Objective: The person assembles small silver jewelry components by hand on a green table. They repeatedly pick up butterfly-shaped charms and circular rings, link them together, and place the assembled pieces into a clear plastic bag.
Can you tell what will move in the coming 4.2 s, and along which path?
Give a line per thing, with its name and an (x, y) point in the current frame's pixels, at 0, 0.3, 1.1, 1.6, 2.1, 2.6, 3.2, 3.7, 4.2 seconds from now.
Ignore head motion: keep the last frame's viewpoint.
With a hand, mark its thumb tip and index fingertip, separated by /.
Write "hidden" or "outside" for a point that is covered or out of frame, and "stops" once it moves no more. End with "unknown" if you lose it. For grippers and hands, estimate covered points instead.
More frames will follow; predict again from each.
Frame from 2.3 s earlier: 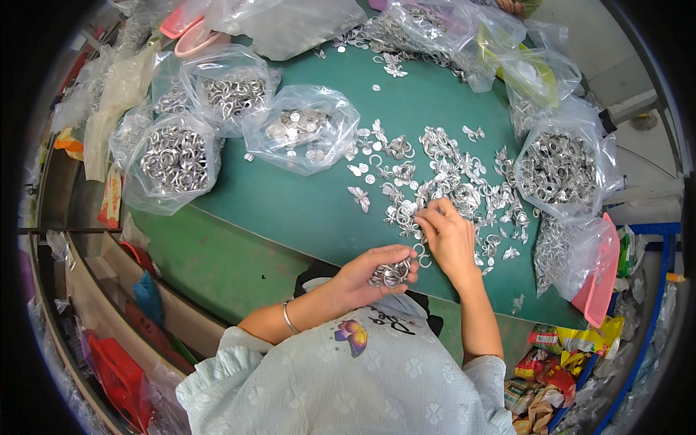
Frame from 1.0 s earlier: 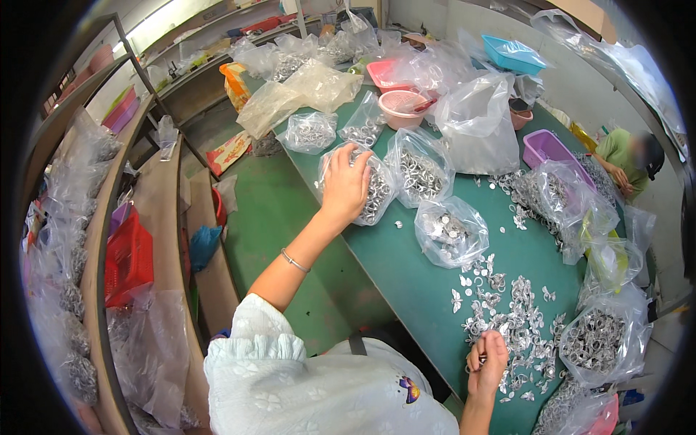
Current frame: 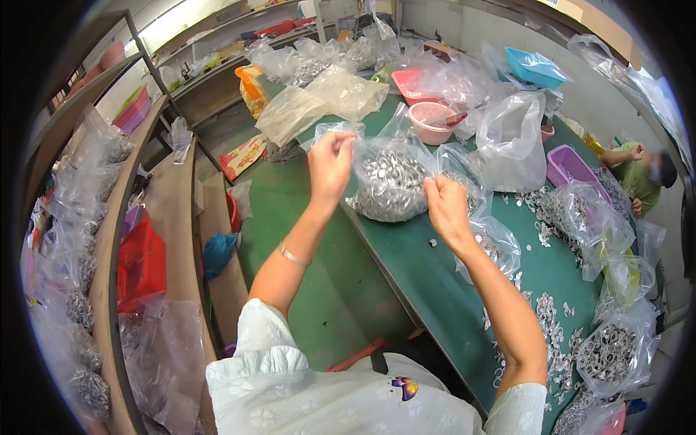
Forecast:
clear plastic bag of silver rings: (389, 182) (389, 193) (390, 184) (389, 195) stops
small bunch of silver rings: hidden hidden hidden hidden hidden (433, 229) (473, 284) (506, 356) (516, 361)
left hand: (349, 144)/(354, 140) (367, 147)/(372, 140) (360, 142)/(363, 134) (385, 166)/(383, 130) (352, 150)/(354, 152) (390, 215)/(381, 208) (437, 268)/(444, 250) (502, 335)/(515, 348) (499, 340)/(509, 349)
right hand: (430, 180)/(434, 199) (433, 188)/(436, 203) (423, 196)/(425, 208) (415, 198)/(424, 201) (418, 208)/(421, 217) (425, 206)/(423, 221) (490, 252)/(472, 264) (539, 356)/(511, 344) (524, 370)/(526, 366)

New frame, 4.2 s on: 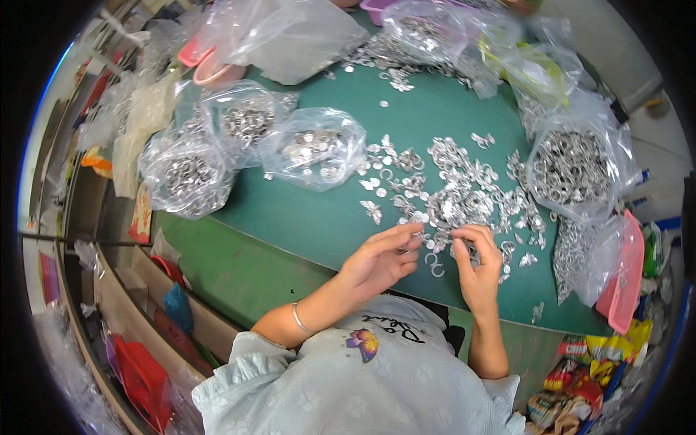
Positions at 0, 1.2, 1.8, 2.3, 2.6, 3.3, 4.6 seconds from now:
linked cluster of silver rings and charms: hidden hidden (496, 256) (476, 251) (475, 256) (474, 259) (468, 254)
left hand: (397, 229)/(418, 231) (422, 248)/(434, 238) (460, 266)/(473, 235) (471, 259)/(479, 244) (467, 266)/(469, 246) (464, 254)/(467, 253) (461, 256)/(464, 244)
right hand: (460, 242)/(460, 237) (455, 273)/(478, 245) (507, 253)/(508, 242) (488, 254)/(486, 246) (489, 257)/(488, 249) (485, 259)/(483, 255) (478, 262)/(480, 256)

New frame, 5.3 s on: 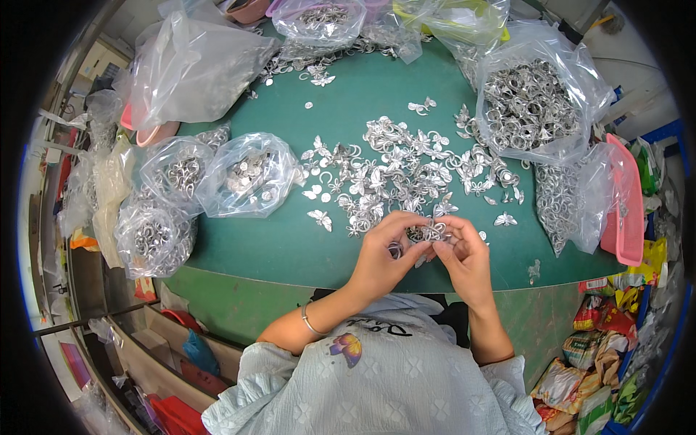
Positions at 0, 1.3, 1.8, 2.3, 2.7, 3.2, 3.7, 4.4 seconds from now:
linked cluster of silver rings and charms: (431, 233) (429, 244) (424, 243) (427, 250) (413, 230) hidden hidden hidden
tangled cluster of silver rings: hidden hidden hidden hidden (501, 177) (503, 188) (490, 184) (477, 188)
left hand: (424, 247)/(426, 224) (415, 249)/(416, 228) (417, 252)/(419, 230) (418, 248)/(421, 236) (397, 224)/(400, 217) (372, 202)/(372, 185) (367, 207)/(374, 188) (353, 202)/(352, 187)
right hand: (436, 242)/(436, 222) (428, 252)/(432, 227) (431, 251)/(431, 229) (431, 252)/(434, 235) (468, 225)/(476, 207) (503, 180)/(499, 178) (486, 181)/(494, 189) (478, 184)/(481, 190)

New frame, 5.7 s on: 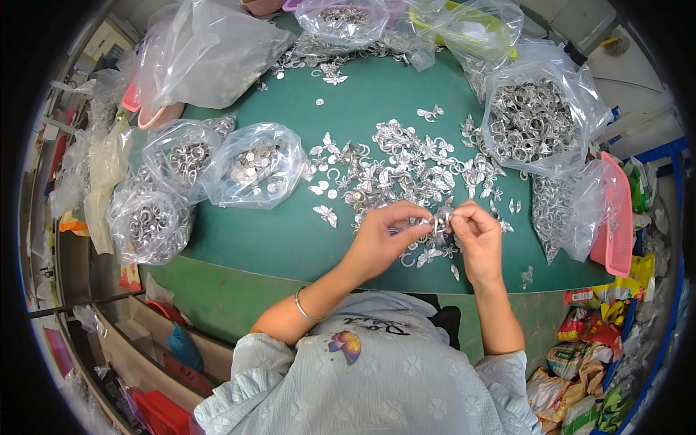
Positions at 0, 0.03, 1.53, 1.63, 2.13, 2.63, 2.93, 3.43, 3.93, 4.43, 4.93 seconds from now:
tangled cluster of silver rings: (439, 224) (438, 225) (425, 232) (425, 236) (431, 243) (433, 240) (436, 239) (430, 241) (425, 236) (421, 241) (425, 245)
left hand: (424, 234)/(427, 218) (424, 233)/(427, 218) (405, 213)/(417, 221) (405, 214)/(418, 222) (413, 222)/(422, 238) (414, 224)/(424, 237) (415, 234)/(421, 234) (415, 240)/(415, 233) (408, 228)/(413, 234) (404, 226)/(412, 234) (414, 244)/(420, 234)
right hand: (450, 222)/(448, 221) (449, 223)/(449, 221) (438, 235)/(430, 221) (439, 236)/(432, 223) (451, 239)/(438, 231) (447, 237)/(434, 221) (448, 232)/(434, 223) (450, 228)/(433, 234) (442, 232)/(435, 223) (431, 238)/(431, 218) (433, 243)/(427, 224)

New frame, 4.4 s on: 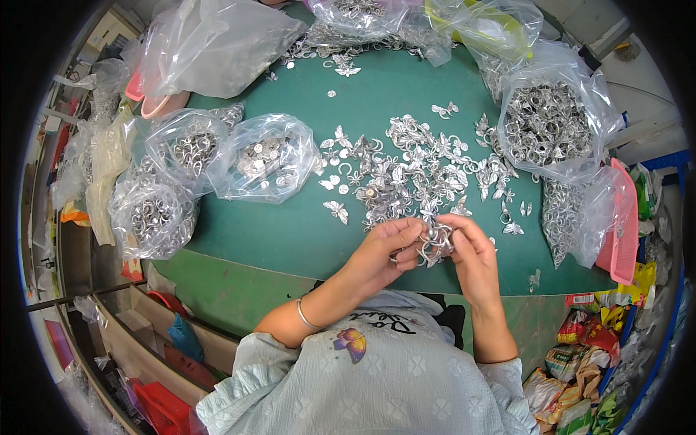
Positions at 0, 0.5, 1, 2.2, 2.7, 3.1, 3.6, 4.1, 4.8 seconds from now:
left hand: (417, 226)/(425, 233) (427, 244)/(433, 234) (420, 232)/(428, 231) (417, 235)/(427, 228) (420, 248)/(423, 229) (423, 248)/(422, 217) (415, 243)/(418, 234) (416, 247)/(419, 242) (423, 253)/(418, 249)
right hand: (444, 239)/(444, 218) (446, 244)/(440, 225) (449, 244)/(442, 232) (446, 243)/(448, 228) (461, 233)/(452, 225) (442, 246)/(442, 232) (437, 250)/(439, 239) stops

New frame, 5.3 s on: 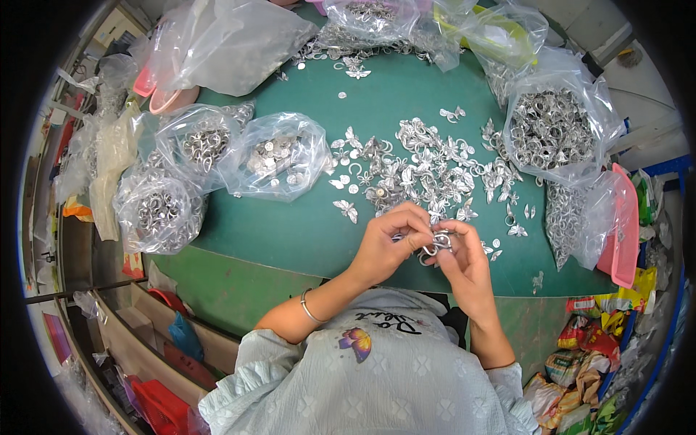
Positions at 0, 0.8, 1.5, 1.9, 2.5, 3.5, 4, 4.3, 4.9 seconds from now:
tangled cluster of silver rings: (437, 244) (438, 241) (433, 233) (438, 242) (435, 245) (432, 239) (437, 246) (463, 225) (458, 229)
few loose silver rings: hidden hidden (398, 254) hidden hidden (404, 259) (400, 230) (404, 235) (394, 238)
left hand: (430, 239)/(427, 239) (423, 228)/(425, 241) (413, 219)/(422, 230) (419, 235)/(424, 240) (424, 235)/(428, 234) (421, 231)/(426, 235) (407, 217)/(411, 219) (411, 224)/(422, 212) (393, 224)/(419, 212)
right hand: (440, 245)/(444, 226) (446, 244)/(442, 233) (447, 244)/(449, 237) (443, 252)/(443, 234) (440, 253)/(445, 239) (439, 255)/(444, 241) (442, 255)/(443, 234) (472, 219)/(457, 208) (457, 236)/(451, 211)

